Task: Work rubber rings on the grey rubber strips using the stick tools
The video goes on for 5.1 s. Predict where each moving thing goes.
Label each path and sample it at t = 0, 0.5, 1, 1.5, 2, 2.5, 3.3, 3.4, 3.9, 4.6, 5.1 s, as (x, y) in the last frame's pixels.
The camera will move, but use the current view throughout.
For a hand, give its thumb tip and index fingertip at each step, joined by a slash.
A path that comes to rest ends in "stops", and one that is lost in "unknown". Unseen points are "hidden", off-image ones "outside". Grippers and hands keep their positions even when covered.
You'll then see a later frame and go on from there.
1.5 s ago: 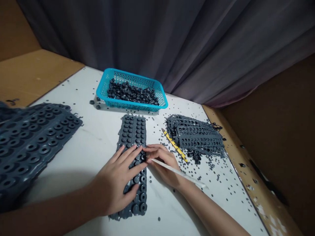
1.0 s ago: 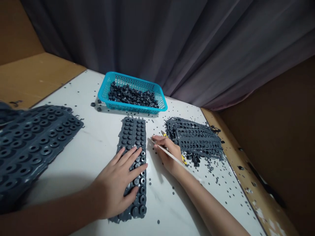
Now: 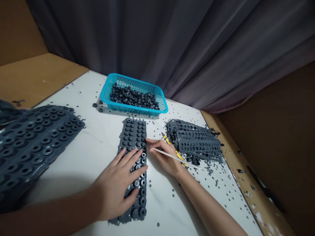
thin white stick: (177, 159) (174, 162) (174, 161) (171, 165) (173, 152) (170, 153) (173, 146) (171, 147) (174, 139) (167, 141) (167, 137)
right hand: (152, 149)/(151, 150) (153, 144)/(150, 146) (148, 152)/(149, 153) (153, 142)/(148, 145) (149, 145)/(149, 147) (153, 136)/(150, 138) (149, 139)/(149, 140) (148, 140)/(148, 141) (151, 131)/(151, 133) (151, 128)/(150, 130) (147, 131)/(148, 132)

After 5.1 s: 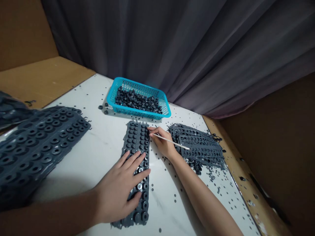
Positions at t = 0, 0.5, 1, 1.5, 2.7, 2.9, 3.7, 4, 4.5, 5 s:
thin white stick: (170, 141) (175, 135) (167, 139) (180, 133) outside outside outside outside outside outside
left hand: (139, 188)/(151, 171) (139, 188)/(152, 171) (138, 189)/(151, 171) (137, 189)/(152, 170) (134, 215)/(150, 173) (134, 214)/(150, 171) (135, 211)/(148, 167) (136, 213)/(149, 166) (138, 220)/(149, 169) (135, 212)/(149, 168)
right hand: (151, 134)/(151, 135) (156, 126)/(155, 127) (150, 129)/(150, 131) (169, 125)/(169, 127) (145, 234)/outside (145, 231)/outside (146, 214)/(146, 230) (155, 202)/(148, 200) outside (145, 228)/outside

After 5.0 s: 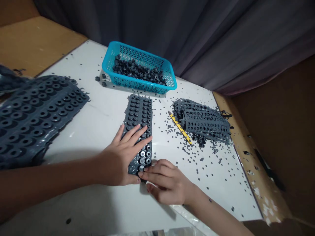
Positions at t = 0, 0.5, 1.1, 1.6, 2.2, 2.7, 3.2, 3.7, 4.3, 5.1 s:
thin white stick: (188, 216) (180, 220) (216, 166) (188, 196) (186, 210) (178, 213) (192, 188) (187, 203) (189, 178) (188, 172)
right hand: (147, 185)/(150, 192) (147, 182)/(138, 174) (189, 135)/(190, 135) (148, 184)/(148, 182) (147, 179)/(152, 184) (150, 170)/(143, 168) (154, 168)/(156, 168) (146, 166)/(150, 172) (149, 163)/(151, 165) unknown

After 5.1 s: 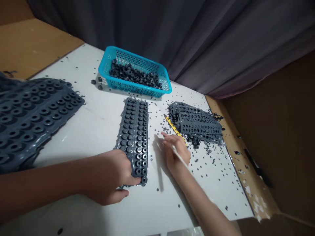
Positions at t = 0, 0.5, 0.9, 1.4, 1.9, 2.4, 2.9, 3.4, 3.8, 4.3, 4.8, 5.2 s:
thin white stick: (183, 173) (183, 170) (180, 165) (182, 169) (182, 170) (184, 178) (185, 174) (190, 171) (176, 181) (174, 189) (177, 169) (176, 173)
left hand: (124, 192)/(138, 183) (133, 182)/(139, 183) (134, 154)/(135, 156) (137, 152)/(136, 157) (137, 151)/(134, 157) (136, 152)/(133, 157) (136, 152)/(135, 157) (134, 155)/(137, 149) (134, 155)/(144, 134) (135, 156)/(142, 132) stops

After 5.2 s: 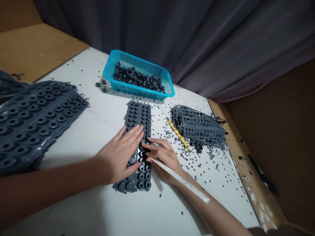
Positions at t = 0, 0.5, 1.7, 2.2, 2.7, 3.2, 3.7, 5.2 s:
thin white stick: (180, 179) (188, 159) (184, 163) (186, 168) (185, 179) (202, 154) (179, 159) (179, 168)
left hand: (138, 159)/(144, 135) (137, 159)/(146, 134) (139, 150)/(140, 154) (139, 150)/(139, 154) (138, 149)/(139, 154) (138, 153)/(141, 145) (134, 193)/(157, 172) (133, 191)/(159, 173)
right hand: (146, 158)/(147, 158) (169, 132)/(166, 132) (152, 159)/(152, 160) (151, 161)/(151, 160) (151, 159)/(150, 163) (173, 134)/(173, 135) (149, 149)/(149, 147) (148, 144)/(148, 144)

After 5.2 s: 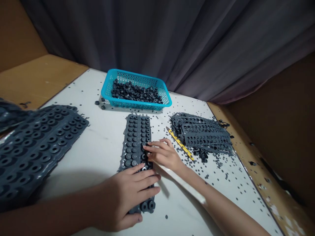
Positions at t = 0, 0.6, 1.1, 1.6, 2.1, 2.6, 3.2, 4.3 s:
thin white stick: (183, 184) (179, 161) (179, 154) (175, 158) (174, 146) (173, 145) (172, 141) (168, 137)
left hand: (136, 214)/(162, 191) (136, 214)/(160, 191) (137, 214)/(161, 192) (137, 215)/(161, 192) (139, 215)/(161, 192) (137, 218)/(160, 192) (137, 219)/(161, 192) (137, 221)/(161, 192)
right hand: (149, 158)/(149, 159) (149, 153)/(149, 153) (155, 136)/(153, 139) (148, 145)/(148, 146) (149, 139)/(149, 139) (153, 127)/(151, 130) (147, 135)/(148, 135) (146, 127)/(147, 128)

